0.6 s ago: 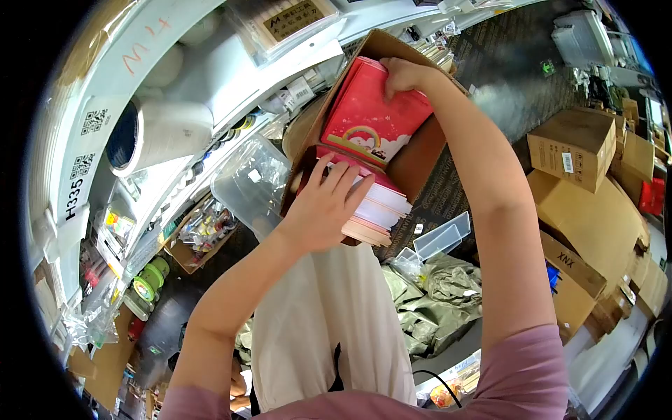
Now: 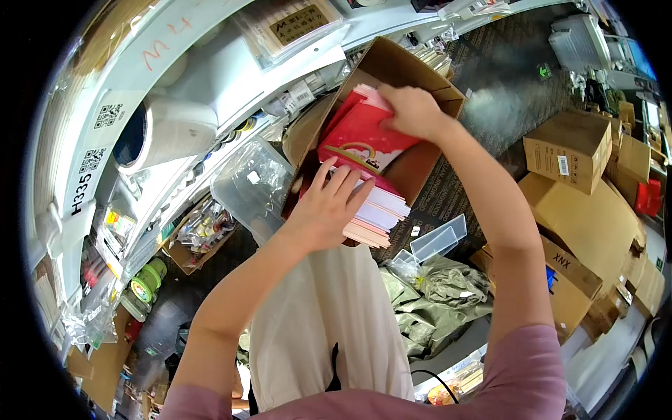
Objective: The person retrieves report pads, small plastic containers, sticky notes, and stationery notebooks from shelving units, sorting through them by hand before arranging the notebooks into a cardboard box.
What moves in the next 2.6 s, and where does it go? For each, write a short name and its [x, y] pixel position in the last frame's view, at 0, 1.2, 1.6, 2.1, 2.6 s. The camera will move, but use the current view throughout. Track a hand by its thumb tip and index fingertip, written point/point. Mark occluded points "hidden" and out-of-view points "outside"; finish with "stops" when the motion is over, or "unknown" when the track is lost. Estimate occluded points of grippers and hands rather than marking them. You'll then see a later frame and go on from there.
stack of red rainbow-cover notebooks: [368, 131] [369, 147] [370, 148] [361, 157] [400, 168]
stack of magenta and yellow notebooks: [359, 202] [352, 233] [344, 236] [344, 240] [347, 246]
left hand: [347, 223]/[369, 181] [334, 253]/[358, 206] [328, 265]/[351, 229] [324, 284]/[347, 239] [382, 184]/[388, 153]
right hand: [387, 122]/[388, 100] [376, 157]/[375, 136] [376, 163]/[371, 145] [371, 166]/[368, 146] [431, 191]/[434, 155]

